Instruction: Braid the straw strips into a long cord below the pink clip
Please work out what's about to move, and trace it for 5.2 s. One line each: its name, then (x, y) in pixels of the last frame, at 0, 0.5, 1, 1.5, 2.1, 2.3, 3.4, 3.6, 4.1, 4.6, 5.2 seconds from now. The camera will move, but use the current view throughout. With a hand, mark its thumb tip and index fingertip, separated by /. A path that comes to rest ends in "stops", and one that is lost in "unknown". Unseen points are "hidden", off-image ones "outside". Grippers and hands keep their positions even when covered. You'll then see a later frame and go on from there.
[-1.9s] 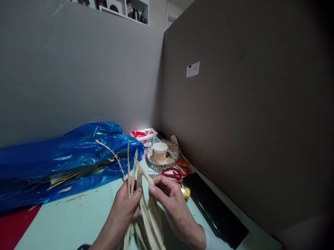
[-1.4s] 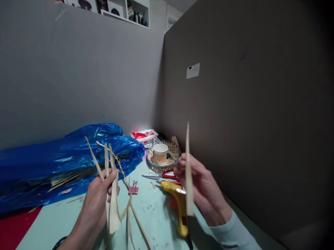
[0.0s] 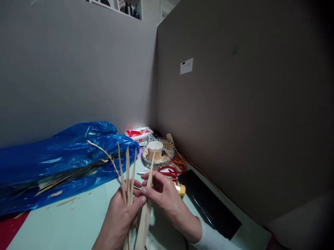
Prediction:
braided straw cord: (117, 172) (117, 172) (117, 172) (117, 172) (117, 172) (117, 172) (122, 200) (122, 197) (119, 192) (121, 188) (124, 187)
wide pale straw leaf: (146, 205) (141, 202) (149, 196) (145, 195) (159, 200) (185, 199) (199, 178) (201, 176) stops
bunch of narrow straw strips: (128, 191) (125, 188) (135, 191) (130, 191) (140, 196) (141, 199) hidden hidden hidden hidden hidden
single tapered straw strip: hidden hidden hidden hidden hidden hidden (168, 174) (139, 198) hidden hidden hidden
left hand: (148, 194)/(140, 188) (145, 186)/(137, 184) (155, 197)/(148, 196) (151, 190)/(142, 189) (157, 197)/(152, 205) (160, 197)/(157, 205) (123, 205)/(123, 210) (124, 203)/(123, 209) (126, 202)/(122, 208) (129, 203)/(127, 207) (129, 199)/(125, 213)
right hand: (138, 190)/(142, 177) (145, 183)/(145, 171) (146, 179)/(148, 169) (147, 181)/(149, 177) (164, 162)/(154, 173) (176, 155)/(167, 165) (166, 182)/(167, 186) (147, 203)/(144, 202) (128, 213)/(131, 213) (126, 197)/(129, 208) (132, 201)/(131, 204)

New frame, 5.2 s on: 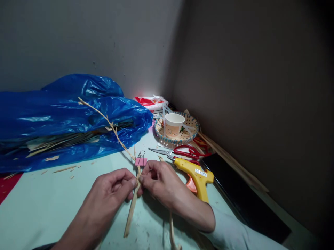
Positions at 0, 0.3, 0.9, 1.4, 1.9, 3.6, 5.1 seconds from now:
left hand: (140, 179)/(135, 194) (140, 185)/(138, 198) (138, 195)/(144, 196) (146, 178)/(139, 184) (144, 181)/(142, 190) unknown
right hand: (143, 180)/(143, 184) (145, 183)/(144, 185) (143, 181)/(145, 184) (141, 183)/(141, 189) (146, 193)/(145, 199) (143, 185)/(143, 191) (147, 198)/(151, 204)

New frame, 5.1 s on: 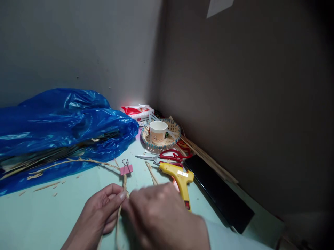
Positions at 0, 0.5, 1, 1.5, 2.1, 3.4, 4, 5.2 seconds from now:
single tapered straw strip: (153, 178) (152, 175) (158, 230) (142, 237) (138, 226) hidden hidden hidden
left hand: (131, 189)/(126, 202) (130, 188)/(125, 204) (131, 186)/(125, 198) (132, 189)/(128, 196) (130, 189)/(128, 199) (127, 195)/(127, 188) (130, 191)/(129, 184) (133, 196)/(126, 203)
right hand: (132, 204)/(136, 209) (157, 175)/(155, 179) (141, 197)/(138, 197) (141, 204)/(141, 210) (138, 209)/(139, 214) (138, 190)/(131, 200) (133, 192)/(137, 199) (131, 191)/(130, 197)

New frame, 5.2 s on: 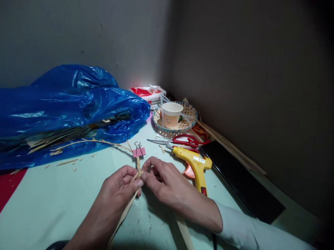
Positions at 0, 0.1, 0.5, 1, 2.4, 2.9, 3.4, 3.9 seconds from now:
left hand: (147, 177)/(140, 183) (147, 177)/(140, 182) (148, 177)/(141, 179) (147, 179)/(139, 184) (143, 187)/(141, 197) (144, 180)/(140, 187) (146, 174)/(142, 187) (147, 175)/(138, 191)
right hand: (144, 172)/(143, 178) (145, 174)/(143, 176) (147, 178)/(147, 183) (143, 171)/(144, 184) (144, 175)/(144, 179) (146, 172)/(145, 182) (149, 176)/(148, 183) (153, 194)/(148, 195)

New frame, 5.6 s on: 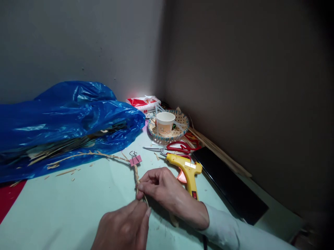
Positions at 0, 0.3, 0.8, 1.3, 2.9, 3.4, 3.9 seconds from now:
right hand: (140, 187)/(137, 195) (140, 187)/(137, 195) (146, 189)/(149, 199) (151, 221)/(143, 210) (148, 188)/(144, 197) (145, 191)/(141, 195) (148, 192)/(143, 189)

